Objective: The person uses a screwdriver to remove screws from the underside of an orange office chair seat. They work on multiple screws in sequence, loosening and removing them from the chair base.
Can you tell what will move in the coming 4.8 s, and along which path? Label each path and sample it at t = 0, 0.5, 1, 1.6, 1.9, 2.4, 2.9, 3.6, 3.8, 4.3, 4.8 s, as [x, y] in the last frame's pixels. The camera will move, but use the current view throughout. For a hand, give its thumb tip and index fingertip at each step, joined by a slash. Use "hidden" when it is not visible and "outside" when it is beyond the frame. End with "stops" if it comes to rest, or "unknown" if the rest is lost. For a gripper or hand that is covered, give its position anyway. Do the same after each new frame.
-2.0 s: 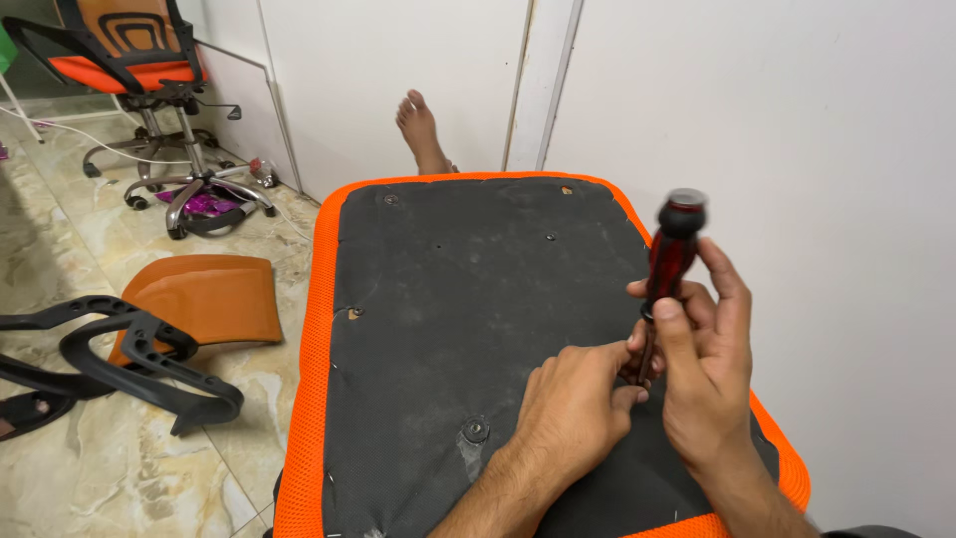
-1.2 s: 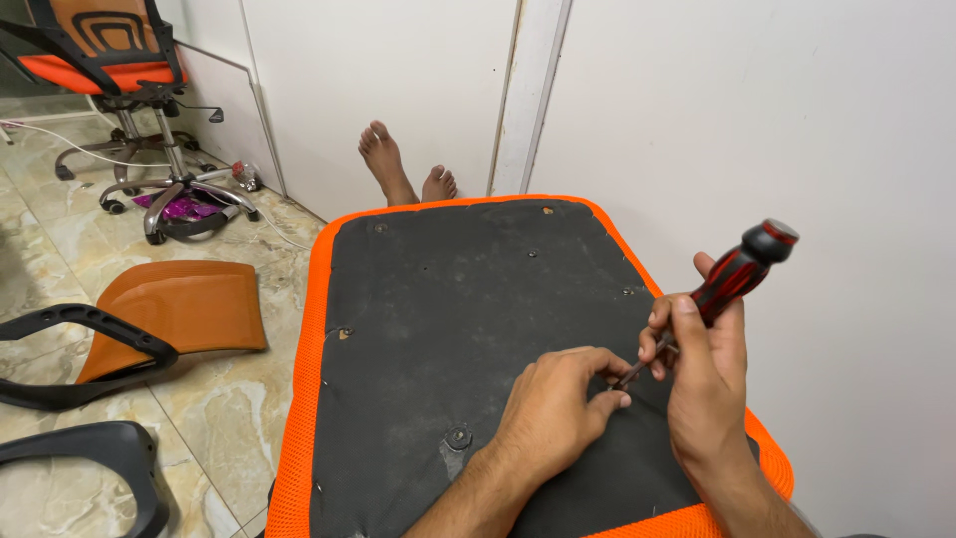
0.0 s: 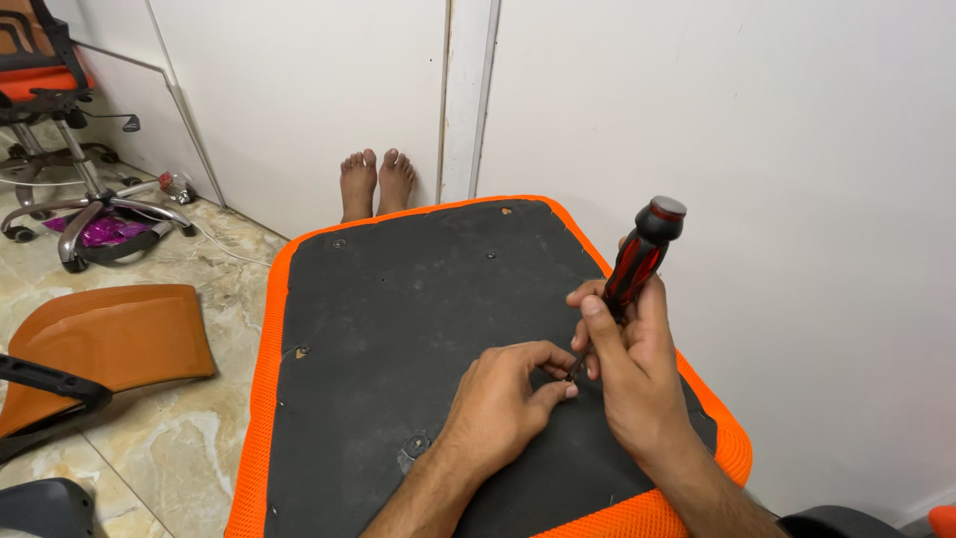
red and black screwdriver: [629, 276] [625, 277] [626, 283] [617, 294] [624, 281] [633, 272] [639, 272] [641, 278] [633, 272] stops
left hand: [577, 391]/[575, 372] [581, 405]/[564, 379] [576, 392]/[563, 383] [569, 387]/[560, 374] [573, 390]/[571, 374] [572, 388]/[572, 373] [573, 387]/[560, 378] [567, 386]/[553, 377] [574, 386]/[566, 372] [573, 391]/[554, 371] [570, 390]/[560, 367]
right hand: [592, 302]/[609, 250] [585, 302]/[611, 246] [594, 315]/[607, 251] [577, 321]/[598, 253] [579, 304]/[616, 248] [589, 291]/[598, 253] [596, 292]/[612, 250] [602, 305]/[624, 241] [593, 301]/[614, 244] [592, 303]/[608, 249] [602, 296]/[615, 244]

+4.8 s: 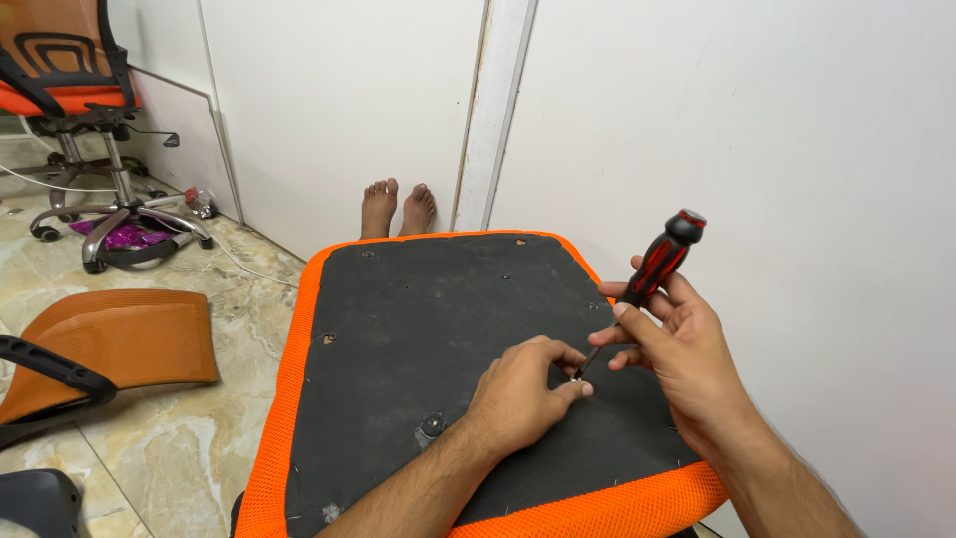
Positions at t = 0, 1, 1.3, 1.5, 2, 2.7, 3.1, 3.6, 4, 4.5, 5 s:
red and black screwdriver: [648, 279] [637, 281] [651, 278] [655, 282] [667, 286] [671, 340] [643, 349] [636, 352] [632, 353] [625, 355] [624, 355]
right hand: [622, 302]/[634, 261] [601, 312]/[618, 276] [630, 302]/[644, 263] [623, 302]/[646, 265] [627, 297]/[652, 264] [647, 313]/[642, 302] [612, 339]/[608, 330] [602, 346]/[599, 333] [598, 350]/[599, 333] [593, 363]/[595, 334] [593, 360]/[593, 333]

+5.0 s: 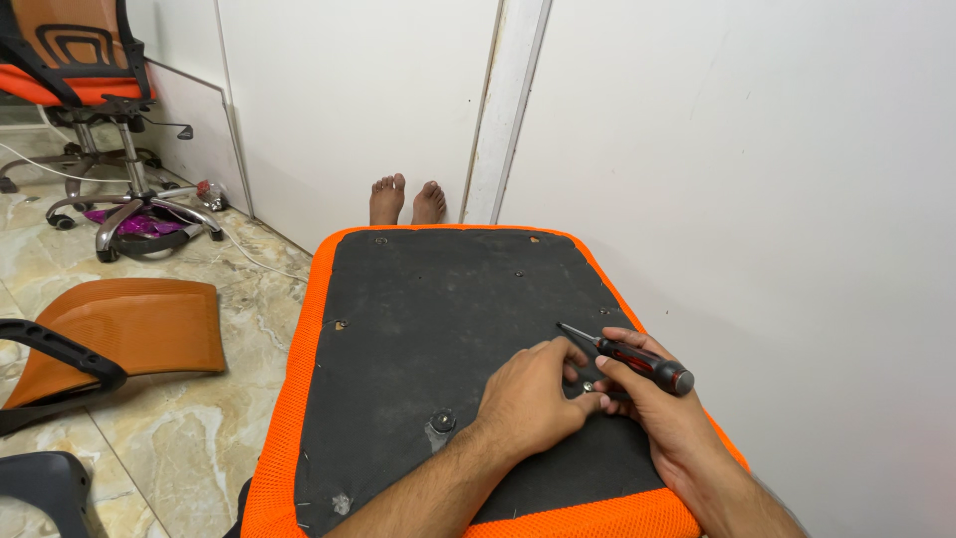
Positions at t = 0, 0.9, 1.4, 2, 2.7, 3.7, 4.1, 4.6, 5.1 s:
red and black screwdriver: [632, 359] [630, 359] [628, 359] [627, 358] [627, 359] [640, 355] [700, 351] [679, 334] [724, 344]
left hand: [597, 400]/[575, 375] [588, 389]/[587, 385] [592, 402]/[571, 393] [598, 406]/[568, 386] [595, 410]/[568, 388] [588, 403]/[572, 394] [587, 398]/[579, 387] [587, 398]/[583, 385] [586, 403]/[577, 394]
right hand: [600, 362]/[600, 336] [600, 361]/[597, 338] [598, 362]/[598, 337] [595, 362]/[595, 337] [596, 362]/[595, 338] [606, 353]/[605, 336] [686, 319]/[674, 323] [640, 328]/[645, 322] [695, 318]/[672, 314]

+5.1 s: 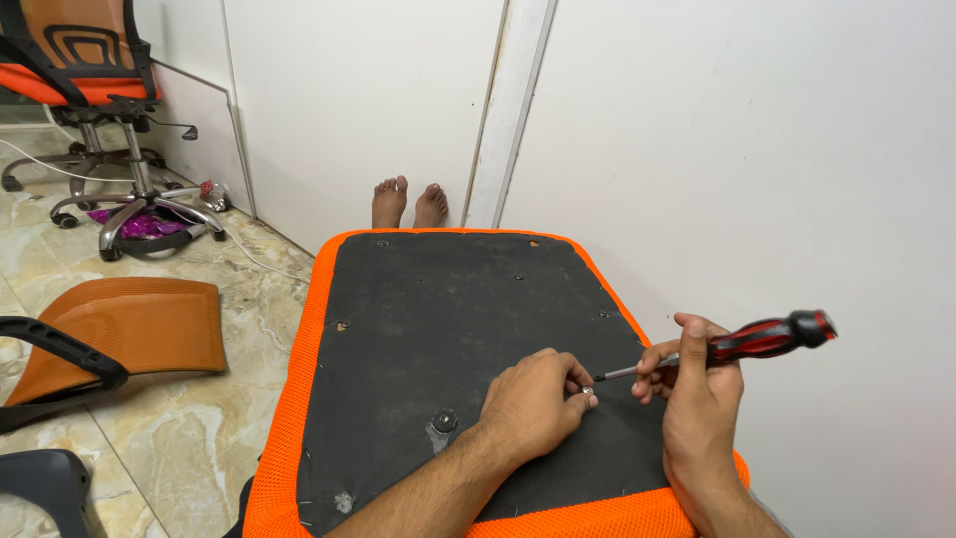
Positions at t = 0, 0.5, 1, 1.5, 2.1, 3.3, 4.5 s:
red and black screwdriver: [727, 348] [707, 334] [668, 298] [642, 282] [635, 283] [651, 284] [651, 286]
left hand: [589, 405]/[579, 396] [589, 401]/[587, 387] [586, 382]/[596, 371] [600, 387]/[597, 380] [590, 390]/[592, 383] [593, 393]/[592, 380] [591, 402]/[589, 375]
right hand: [699, 322]/[675, 317] [668, 319]/[664, 306] [647, 316]/[644, 283] [621, 312]/[637, 269] [618, 315]/[652, 262] [625, 308]/[662, 261] [629, 306]/[673, 256]

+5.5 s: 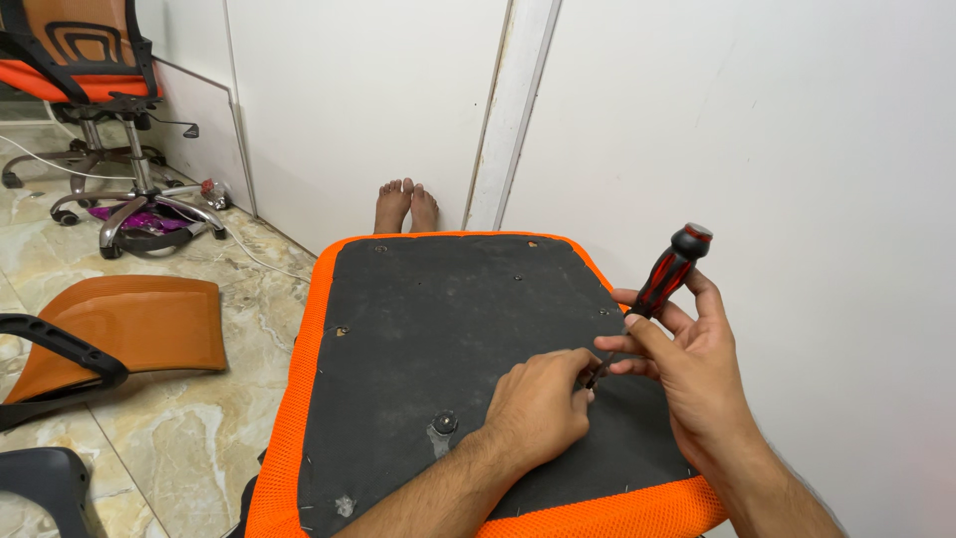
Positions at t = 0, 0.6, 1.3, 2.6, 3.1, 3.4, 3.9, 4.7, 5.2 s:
right hand: [636, 316]/[670, 268] [632, 312]/[670, 265] [631, 312]/[676, 260] [612, 316]/[649, 268] [629, 313]/[671, 268] [630, 314]/[678, 266] [631, 317]/[683, 262] [629, 315]/[675, 263] [623, 321]/[681, 265]

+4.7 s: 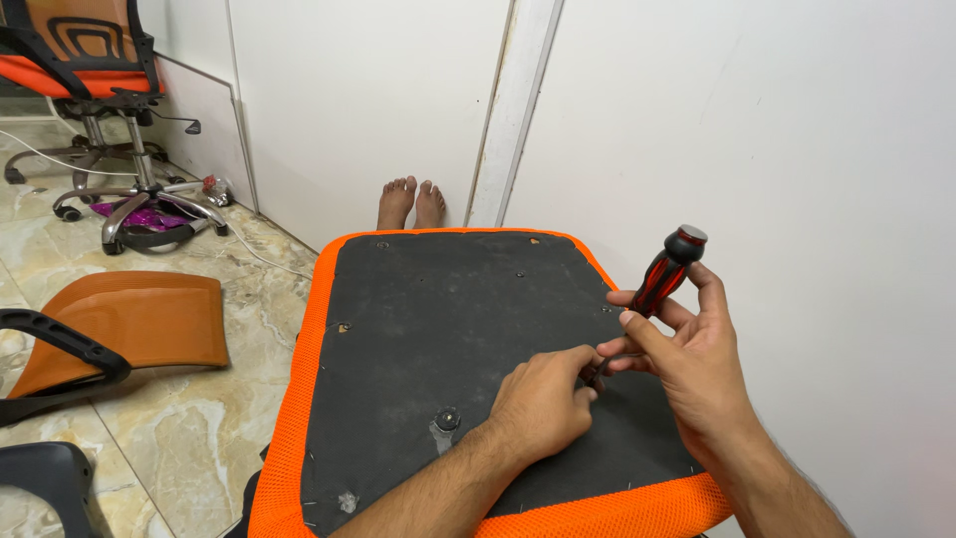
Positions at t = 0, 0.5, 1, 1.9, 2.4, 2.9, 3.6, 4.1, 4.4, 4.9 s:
red and black screwdriver: [656, 288] [651, 289] [661, 291] [646, 291] [639, 287] [634, 293] [636, 290] [655, 292] [660, 291] [667, 295]
right hand: [633, 312]/[680, 260] [627, 317]/[686, 261] [633, 313]/[672, 269] [627, 314]/[670, 265] [624, 319]/[660, 257] [618, 316]/[657, 260] [619, 320]/[664, 262] [624, 318]/[662, 269] [634, 311]/[668, 266] [635, 313]/[673, 270]

